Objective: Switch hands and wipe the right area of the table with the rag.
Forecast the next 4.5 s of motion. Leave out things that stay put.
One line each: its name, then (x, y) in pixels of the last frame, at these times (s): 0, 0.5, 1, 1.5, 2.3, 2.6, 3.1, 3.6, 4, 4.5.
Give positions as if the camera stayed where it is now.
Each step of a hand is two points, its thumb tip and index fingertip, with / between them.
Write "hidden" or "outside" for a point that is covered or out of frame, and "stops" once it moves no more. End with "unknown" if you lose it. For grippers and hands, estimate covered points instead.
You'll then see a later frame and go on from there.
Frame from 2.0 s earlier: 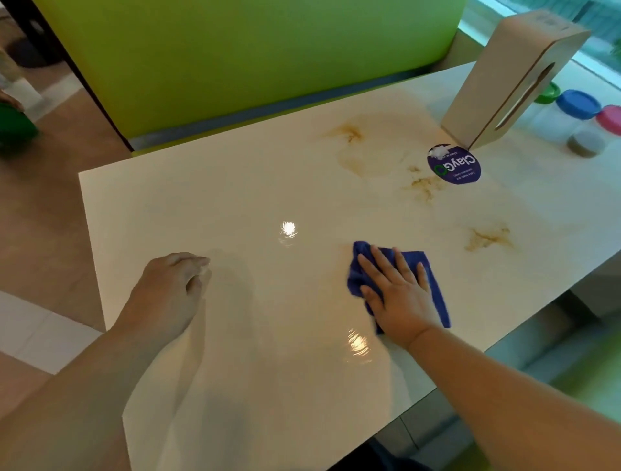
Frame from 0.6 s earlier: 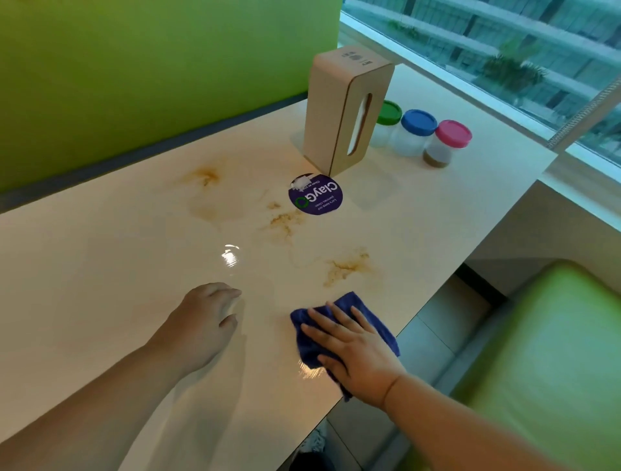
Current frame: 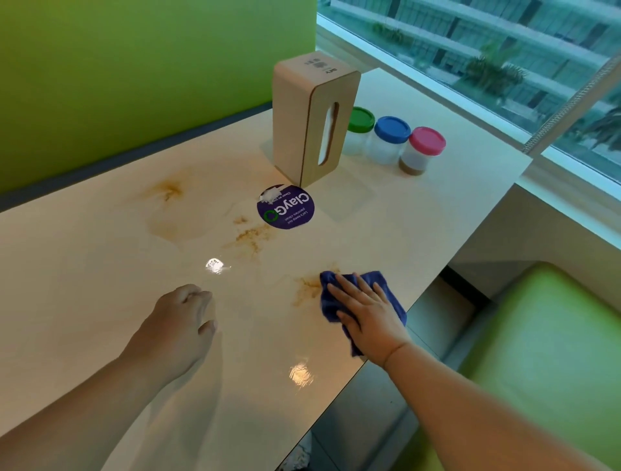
blue cleaning rag: (361, 307) (379, 274) (381, 238) (383, 217) (363, 265) (372, 271) (351, 298) (362, 296) (352, 291) (338, 304)
left hand: (215, 318)/(209, 291) (241, 322)/(204, 296) (245, 319)/(211, 285) (245, 313)/(213, 279) (245, 312)/(210, 276) (243, 311)/(205, 268) stops
right hand: (342, 307)/(330, 280) (347, 274)/(344, 246) (353, 237)/(354, 212) (356, 215)/(365, 193) (345, 263)/(331, 239) (349, 266)/(341, 244) (327, 301)/(311, 276) (337, 296)/(323, 273) (330, 293)/(312, 267) (316, 312)/(296, 289)

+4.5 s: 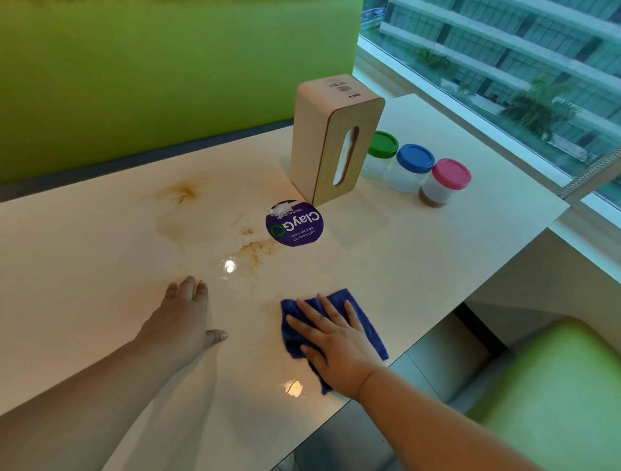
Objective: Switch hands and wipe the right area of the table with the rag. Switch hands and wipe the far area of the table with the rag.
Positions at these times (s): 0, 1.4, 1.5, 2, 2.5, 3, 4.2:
blue cleaning rag: (330, 333) (308, 318) (290, 330) (278, 317) (270, 307) (241, 310) (137, 298)
left hand: (229, 326)/(202, 276) (217, 329)/(189, 274) (204, 327)/(175, 270) (192, 332)/(163, 276) (192, 330)/(164, 274) (151, 340)/(122, 287) (197, 307)/(174, 267)
right hand: (305, 339)/(289, 310) (278, 323)/(270, 290) (263, 339)/(250, 308) (254, 328)/(238, 302) (243, 312)/(233, 284) (206, 319)/(205, 284) (289, 295)/(292, 266)

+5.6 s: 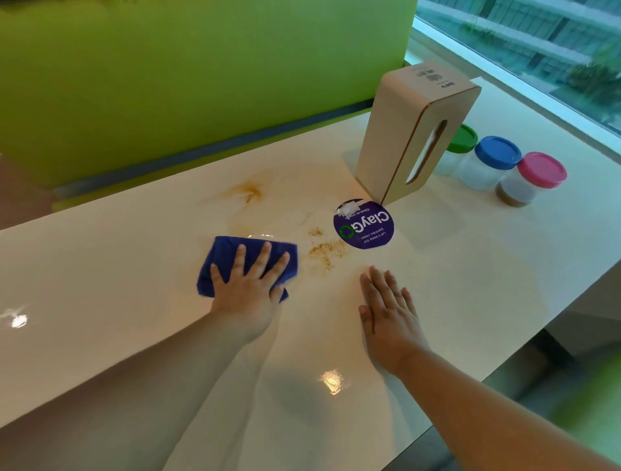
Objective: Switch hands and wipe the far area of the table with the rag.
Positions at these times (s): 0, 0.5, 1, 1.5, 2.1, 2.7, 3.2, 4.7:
blue cleaning rag: (248, 269) (227, 276) (246, 293) (248, 289) (255, 305) (266, 317) (293, 282) (303, 253)
left hand: (282, 279)/(287, 251) (206, 266)/(207, 249) (274, 306)/(279, 269) (281, 292)/(283, 259) (283, 311)/(293, 280) (293, 328)/(303, 293) (323, 292)/(331, 264) (326, 259)/(339, 239)
right hand: (365, 300)/(367, 268) (367, 303)/(366, 271) (366, 300)/(366, 270) (366, 301)/(367, 270) (364, 301)/(366, 269) (364, 301)/(367, 270) (379, 287)/(375, 262) (404, 273)/(406, 246)

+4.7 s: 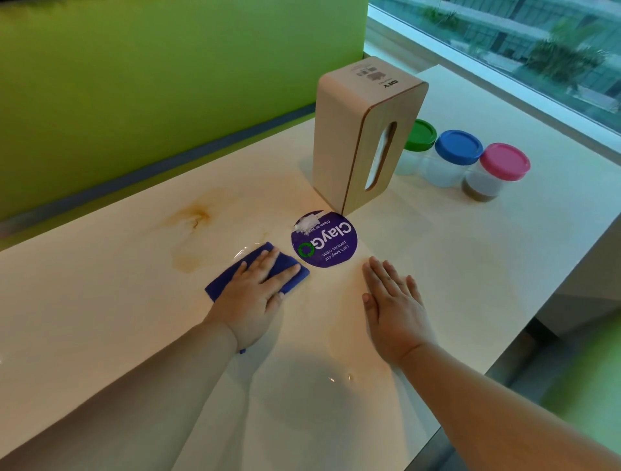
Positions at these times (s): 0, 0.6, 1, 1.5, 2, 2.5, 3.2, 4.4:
blue cleaning rag: (256, 282) (281, 291) (291, 285) (292, 264) (318, 263) (310, 267) (309, 316) (356, 318)
left hand: (281, 287)/(296, 260) (304, 304)/(322, 275) (315, 298)/(332, 271) (322, 268)/(329, 240) (343, 272)/(356, 244) (332, 279)/(348, 251) (298, 272)/(311, 252) (259, 308)/(257, 277)
right hand: (369, 290)/(369, 259) (369, 289)/(369, 259) (368, 289)/(368, 259) (369, 289)/(369, 259) (368, 289)/(369, 258) (375, 289)/(373, 260) (326, 283)/(330, 256) (344, 323)/(326, 298)

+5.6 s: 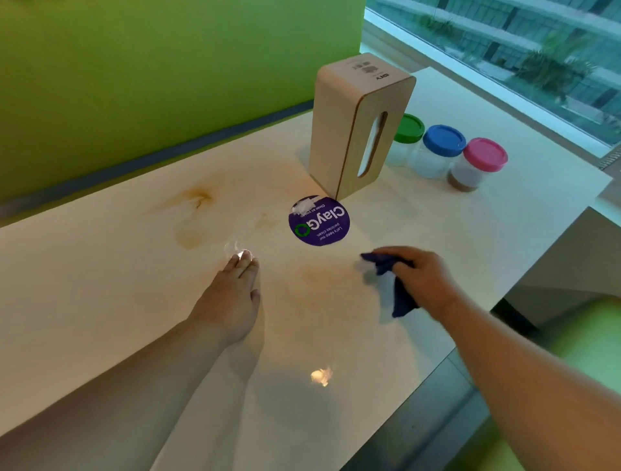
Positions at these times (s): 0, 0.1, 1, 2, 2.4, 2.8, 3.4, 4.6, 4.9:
blue cleaning rag: (397, 280) (403, 278) (352, 342) (243, 299) (245, 268) (233, 240) (237, 225) (186, 239) (165, 254)
left hand: (257, 283)/(255, 251) (256, 283)/(255, 252) (186, 319)/(180, 287) (183, 307)/(168, 271) (169, 275)/(133, 241) (170, 274)/(135, 239) (169, 272)/(133, 237) (152, 277)/(110, 229) (136, 265)/(110, 228)
right hand: (396, 268)/(374, 251) (400, 273)/(382, 255) (333, 358)/(324, 329) (229, 313)/(222, 286) (230, 277)/(226, 253) (216, 247)/(215, 228) (225, 212)/(222, 204) (174, 250)/(161, 238) (143, 276)/(133, 253)

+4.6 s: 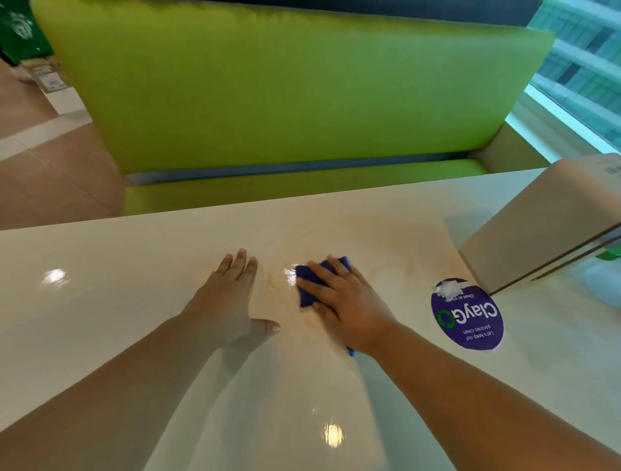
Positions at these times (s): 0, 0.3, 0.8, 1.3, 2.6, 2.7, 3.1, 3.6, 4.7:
blue cleaning rag: (326, 289) (304, 299) (360, 284) (318, 238) (315, 350) (363, 345) (331, 403) (443, 375) (329, 410)
left hand: (284, 320)/(256, 250) (270, 298)/(256, 250) (264, 296)/(255, 251) (262, 291)/(255, 249) (237, 355)/(211, 275) (238, 355)/(211, 275) (238, 354)/(207, 278) (239, 354)/(221, 303) (238, 357)/(223, 305)
right hand: (316, 299)/(298, 275) (279, 317)/(272, 285) (342, 291)/(336, 267) (296, 241)/(297, 220) (293, 376)/(282, 343) (346, 362)/(336, 328) (318, 428)/(298, 397) (450, 361)/(459, 323) (306, 445)/(293, 401)

